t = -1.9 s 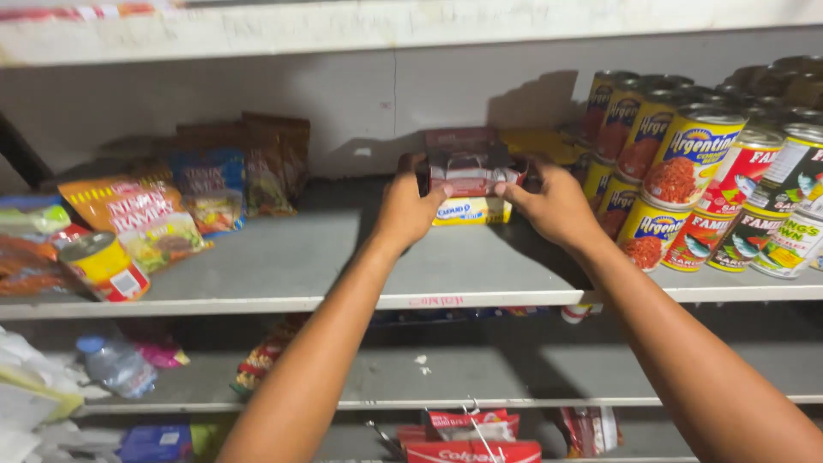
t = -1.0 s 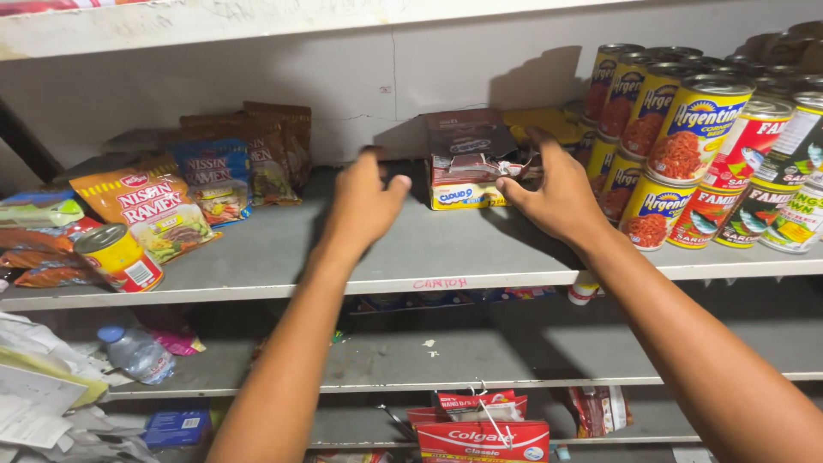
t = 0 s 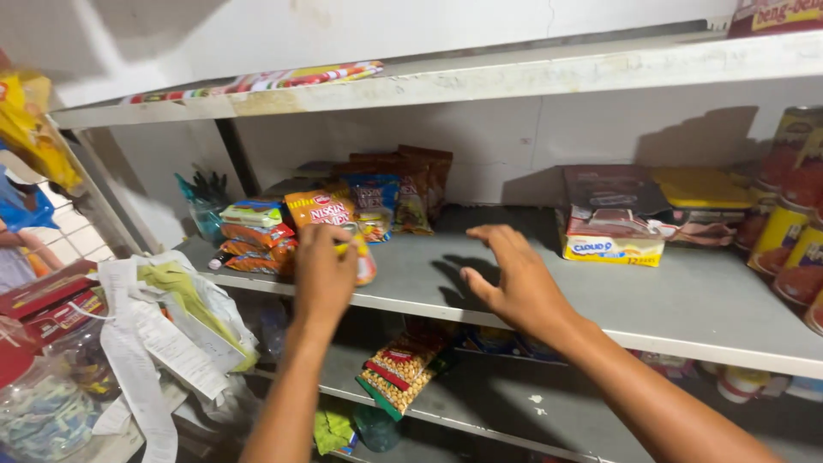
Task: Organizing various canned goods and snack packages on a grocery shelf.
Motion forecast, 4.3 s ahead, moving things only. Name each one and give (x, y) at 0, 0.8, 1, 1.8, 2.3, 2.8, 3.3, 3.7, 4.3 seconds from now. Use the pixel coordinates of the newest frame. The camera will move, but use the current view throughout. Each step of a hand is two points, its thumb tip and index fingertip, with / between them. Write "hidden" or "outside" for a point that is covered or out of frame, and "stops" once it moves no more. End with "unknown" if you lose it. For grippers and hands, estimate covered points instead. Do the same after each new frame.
yellow and red 555 can: (356, 257) (564, 259) (598, 266) (721, 276) outside outside outside outside outside
left hand: (353, 245)/(343, 238) (569, 245)/(539, 239) (599, 264)/(575, 250) (627, 292)/(600, 274) outside outside outside outside/(822, 360) outside/(820, 352)
right hand: (467, 274)/(473, 231) (560, 272)/(576, 226) (597, 277)/(614, 229) (711, 288)/(738, 223) outside outside unknown

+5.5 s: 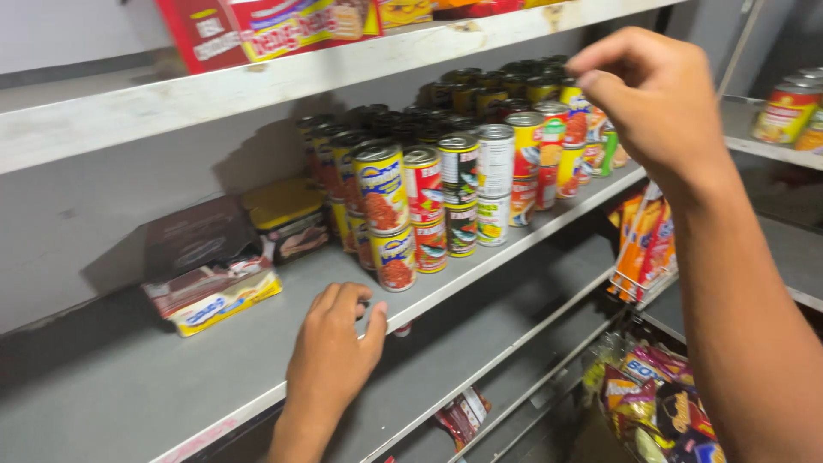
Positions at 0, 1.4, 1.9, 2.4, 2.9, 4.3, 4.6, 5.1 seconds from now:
left hand: (381, 307)/(367, 297) outside outside outside outside (79, 271)/(63, 266) (28, 304)/(25, 295) outside
right hand: (578, 90)/(571, 78) outside outside outside outside (108, 307)/(108, 289) (80, 318)/(49, 311) outside

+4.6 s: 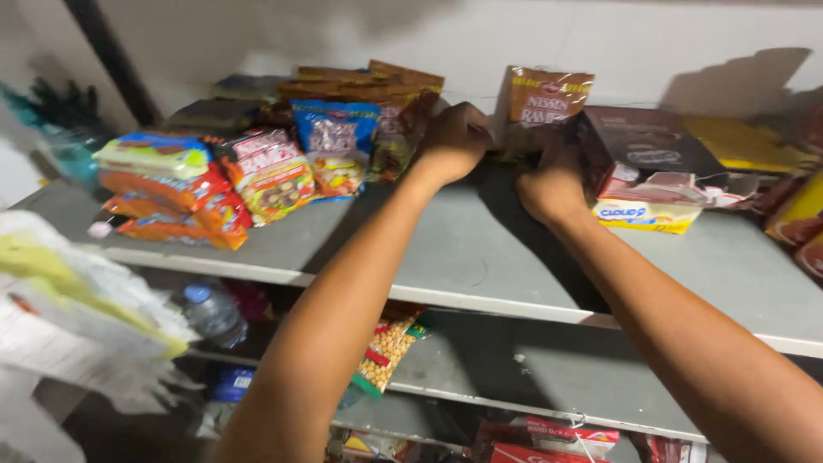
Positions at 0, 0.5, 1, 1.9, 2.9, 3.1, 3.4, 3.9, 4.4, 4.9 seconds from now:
brown Nissin Ramen packet: (543, 113) (560, 81) stops
brown Nissin Ramen packet: (396, 135) (394, 136) (393, 131) (482, 162) (529, 125) (541, 126) (551, 121) (560, 122) (563, 129) (546, 121)
blue Nissin Ramen packet: (336, 148) (336, 132) (334, 129) (329, 143) stops
left hand: (487, 134)/(483, 125) (369, 167)/(379, 134) (361, 162)/(359, 134) (468, 152)/(449, 114) (488, 147)/(472, 129) (489, 137)/(492, 124) (494, 140)/(492, 124) (511, 143)/(503, 124) (457, 145)/(442, 127) (393, 147)/(385, 128)
right hand: (522, 167)/(506, 149) (415, 160)/(412, 138) (415, 155)/(422, 152) (500, 144)/(490, 133) (523, 160)/(546, 115) (522, 158)/(556, 109) (541, 180)/(548, 156) (537, 178)/(541, 149) (509, 172)/(519, 147) (423, 136)/(426, 121)

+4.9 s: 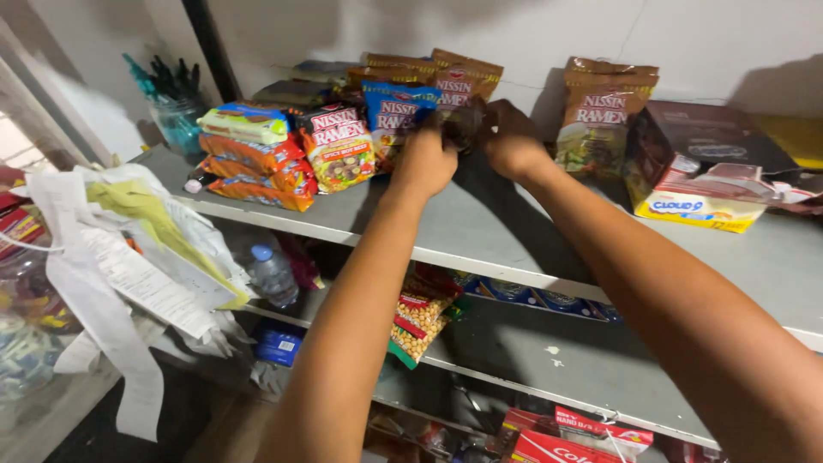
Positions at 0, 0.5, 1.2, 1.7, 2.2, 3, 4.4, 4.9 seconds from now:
brown Nissin Ramen packet: (457, 105) (449, 105) (462, 119) (467, 120) (493, 130) (588, 135) (607, 128) (605, 132)
brown Nissin Ramen packet: (469, 64) (469, 64) (469, 64) (469, 64) (469, 64) (469, 64) (469, 64) (454, 93)
left hand: (451, 139)/(445, 121) (448, 143)/(443, 118) (467, 145)/(443, 101) (471, 149)/(452, 106) (483, 152)/(471, 115) (562, 144)/(557, 138) (501, 142)/(492, 126) (451, 147)/(449, 119)
right hand: (479, 131)/(482, 117) (457, 116)/(466, 120) (484, 113)/(482, 103) (485, 88)/(490, 93) (544, 91)/(548, 80) (644, 108)/(660, 61) (563, 149)/(566, 148) (468, 150)/(473, 139)

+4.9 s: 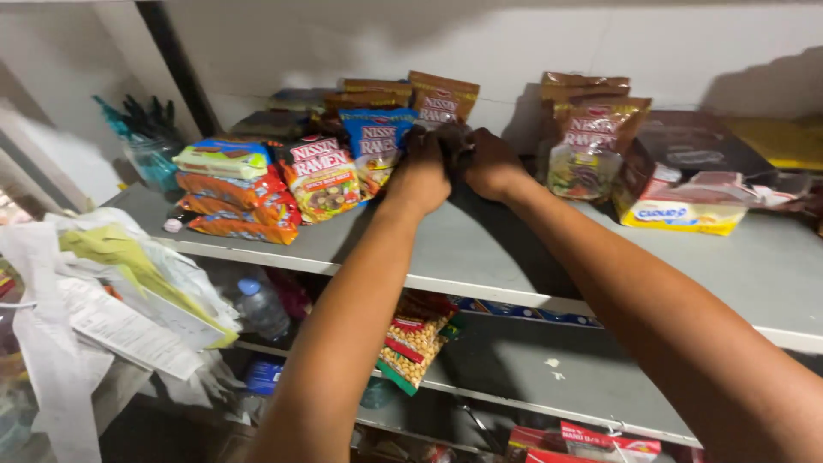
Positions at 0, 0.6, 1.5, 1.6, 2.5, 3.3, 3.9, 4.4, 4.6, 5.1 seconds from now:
brown Nissin Ramen packet: (592, 148) (592, 148) (592, 148) (592, 148) (592, 138) (599, 113) stops
brown Nissin Ramen packet: (438, 113) (437, 109) (466, 106) (465, 110) (477, 129) (617, 173) (622, 161) (600, 161) stops
left hand: (439, 165)/(435, 137) (442, 175)/(438, 127) (456, 139)/(435, 124) (451, 144)/(432, 136) (454, 144)/(456, 126) (562, 174)/(553, 158) (578, 183)/(546, 148) (491, 165)/(471, 143) (450, 170)/(426, 141) (445, 195)/(445, 194)
right hand: (456, 167)/(460, 156) (444, 135)/(442, 135) (481, 118)/(478, 112) (480, 117)/(478, 109) (526, 166)/(519, 148) (616, 179)/(622, 169) (613, 191)/(627, 197) (529, 152)/(526, 142) (454, 142)/(454, 129) (399, 117)/(397, 114)

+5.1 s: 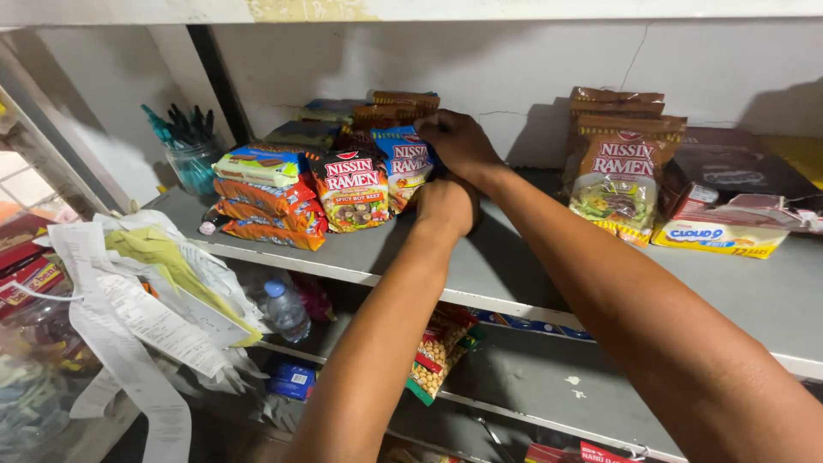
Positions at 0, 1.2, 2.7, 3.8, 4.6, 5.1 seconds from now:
brown Nissin Ramen packet: (386, 117) (362, 158) (480, 177) (609, 187) (612, 193) (613, 199)
blue Nissin Ramen packet: (406, 165) (397, 224) (403, 213) stops
left hand: (463, 204)/(463, 204) (488, 244)/(491, 235) (477, 164)/(469, 151) (574, 126)/(566, 126) (597, 224)/(580, 180) (599, 212)/(566, 181)
right hand: (420, 127)/(417, 124) (379, 171)/(382, 153) (497, 137)/(501, 129) (647, 163)/(663, 145) (642, 181)/(661, 154) (693, 165)/(702, 139)

